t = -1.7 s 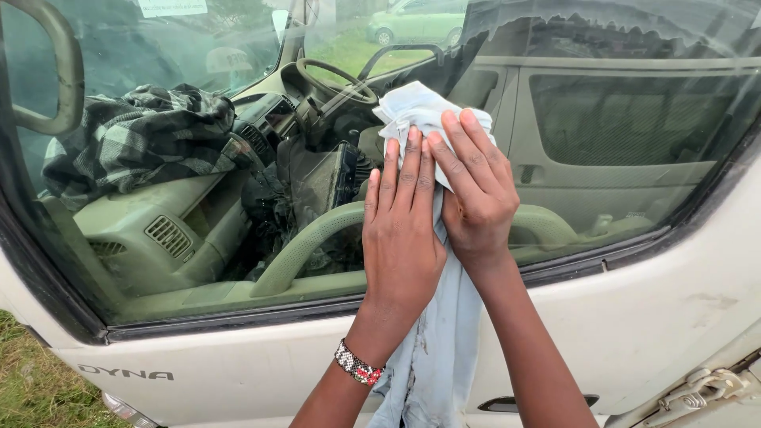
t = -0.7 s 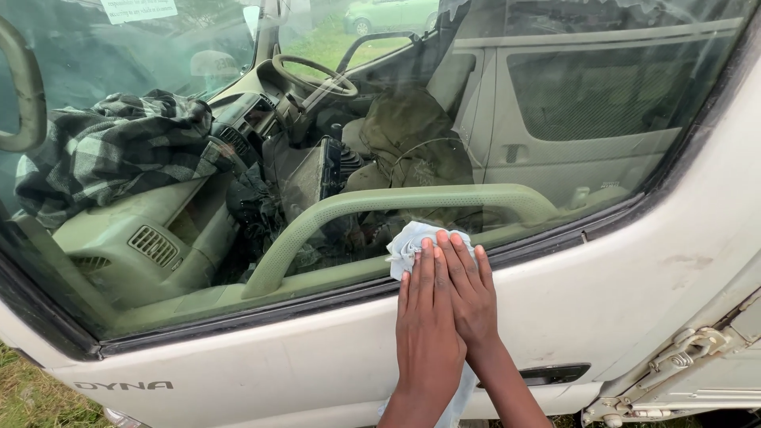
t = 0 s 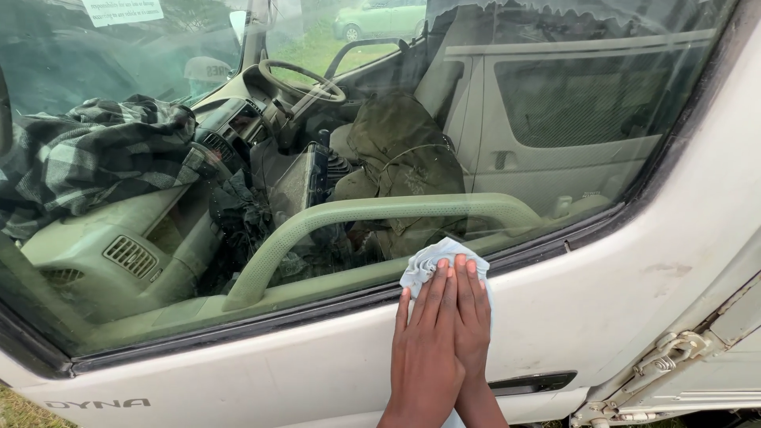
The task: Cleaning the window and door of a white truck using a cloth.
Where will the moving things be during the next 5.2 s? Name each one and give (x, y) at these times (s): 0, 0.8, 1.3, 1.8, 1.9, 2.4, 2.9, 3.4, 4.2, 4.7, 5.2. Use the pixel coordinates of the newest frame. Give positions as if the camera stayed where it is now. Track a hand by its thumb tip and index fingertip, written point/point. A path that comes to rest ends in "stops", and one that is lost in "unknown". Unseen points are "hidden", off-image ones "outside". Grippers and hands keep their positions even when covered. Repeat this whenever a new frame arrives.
light blue cloth: (445, 267) (468, 231) (465, 254) (450, 259) (455, 252) (473, 210) (444, 278) (435, 239) (335, 250) (289, 238) (286, 280)
left hand: (443, 334)/(448, 274) (482, 294)/(482, 231) (470, 315)/(476, 254) (459, 309)/(450, 256) (466, 302)/(455, 249) (481, 249)/(477, 182) (446, 327)/(440, 272) (441, 293)/(439, 233) (340, 299)/(336, 236) (296, 243)/(285, 176) (293, 328)/(286, 269)
right hand: (427, 301)/(451, 266) (457, 260)/(484, 224) (455, 283)/(471, 250) (455, 280)/(456, 256) (459, 272)/(459, 249) (476, 214)/(477, 188) (470, 300)/(448, 268) (466, 267)/(446, 231) (339, 278)/(340, 240) (290, 234)/(288, 180) (287, 316)/(282, 273)

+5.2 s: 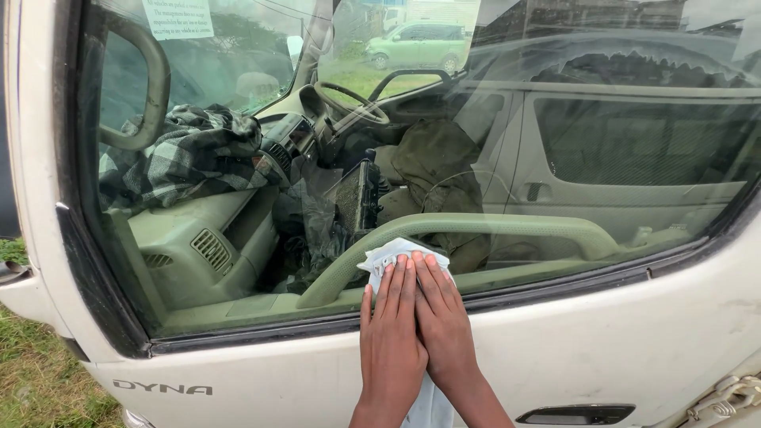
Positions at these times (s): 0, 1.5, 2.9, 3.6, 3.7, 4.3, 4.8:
light blue cloth: (408, 273) (435, 250) (466, 273) (476, 280) (473, 294) (480, 257) (484, 272)
left hand: (408, 318)/(408, 263) (435, 240)/(432, 184) (462, 301)/(467, 246) (469, 304)/(468, 248) (468, 318)/(466, 264) (466, 204)/(471, 147) (477, 295)/(479, 242)
right hand: (409, 304)/(408, 266) (430, 235)/(432, 189) (461, 287)/(470, 247) (473, 295)/(473, 251) (469, 308)/(469, 264) (465, 197)/(470, 152) (473, 283)/(479, 243)

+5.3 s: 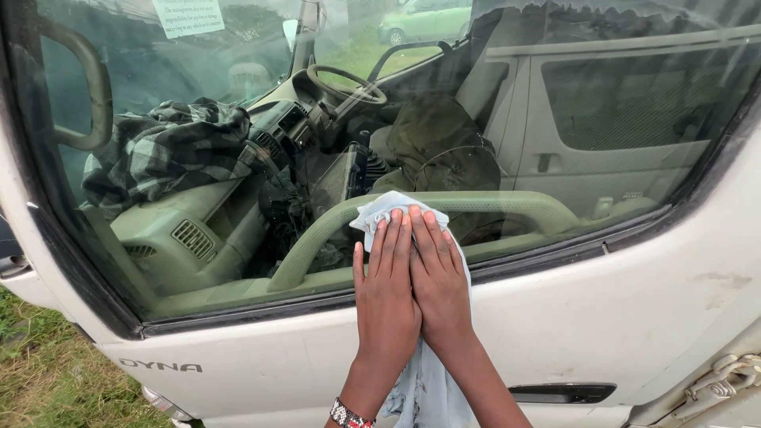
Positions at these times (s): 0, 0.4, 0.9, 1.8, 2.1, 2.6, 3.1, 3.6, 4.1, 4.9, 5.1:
light blue cloth: (413, 256) (421, 273) (432, 238) (448, 230) (424, 247) (320, 247) (303, 270) (283, 260) (247, 234) (223, 206) (231, 223)
left hand: (409, 270)/(402, 219) (419, 316)/(418, 261) (419, 226)/(421, 165) (450, 237)/(460, 182) (428, 273)/(434, 222) (322, 254)/(321, 202) (306, 282)/(298, 232) (286, 276)/(272, 216) (254, 241)/(232, 183) (220, 208)/(200, 136) (230, 242)/(217, 170)
right hand: (400, 265)/(404, 221) (420, 303)/(421, 259) (420, 221)/(422, 170) (432, 237)/(460, 189) (407, 270)/(436, 227) (319, 253)/(327, 207) (307, 279)/(305, 234) (283, 265)/(279, 217) (249, 234)/(246, 185) (222, 191)/(213, 144) (230, 217)/(229, 173)

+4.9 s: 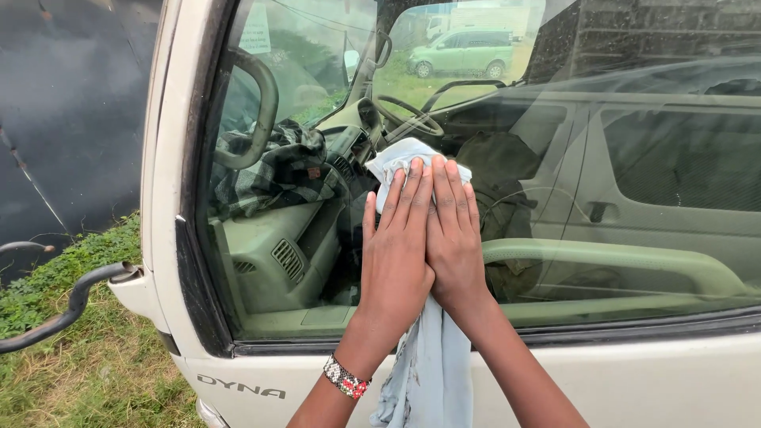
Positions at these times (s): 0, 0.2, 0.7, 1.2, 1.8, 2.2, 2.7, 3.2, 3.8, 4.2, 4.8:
light blue cloth: (424, 244) (419, 260) (424, 303) (466, 282) (498, 328) (516, 305) (479, 328) (408, 305) (248, 285) (229, 311) (233, 354)
left hand: (417, 244)/(423, 172) (411, 278)/(422, 205) (421, 339)/(427, 286) (464, 288)/(468, 231) (477, 323)/(493, 264) (513, 253)/(525, 195) (477, 336)/(483, 288) (404, 315)/(407, 266) (248, 300)/(240, 256) (228, 340)/(225, 290) (230, 381)/(231, 332)
right hand: (417, 226)/(423, 179) (410, 252)/(423, 208) (423, 318)/(429, 284) (460, 269)/(468, 234) (503, 294)/(492, 267) (512, 232)/(519, 201) (482, 322)/(481, 294) (411, 296)/(408, 270) (258, 284)/(248, 261) (243, 316)/(224, 291) (229, 363)/(220, 333)

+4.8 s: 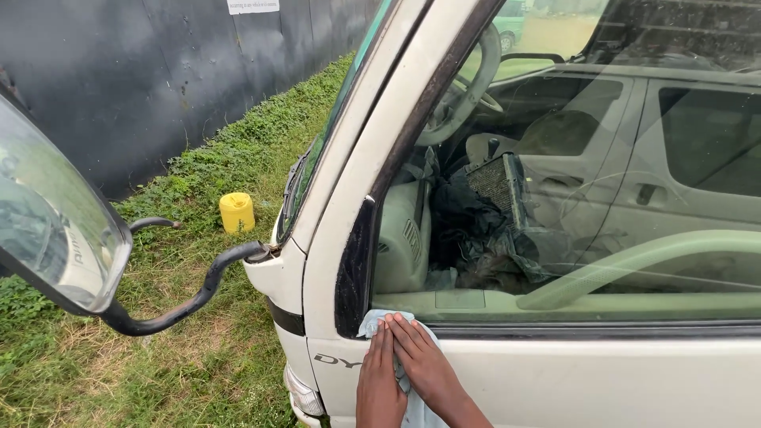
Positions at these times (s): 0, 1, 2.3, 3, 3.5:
light blue cloth: (397, 347) (464, 340) (356, 257) (335, 279) (332, 302)
left hand: (390, 375)/(385, 323) (462, 389)/(461, 337) (351, 267)/(346, 219) (333, 311)/(329, 268) (326, 337)/(328, 298)
right hand: (402, 358)/(389, 326) (471, 364)/(464, 339) (350, 262)/(345, 231) (333, 303)/(331, 280) (324, 333)/(333, 305)

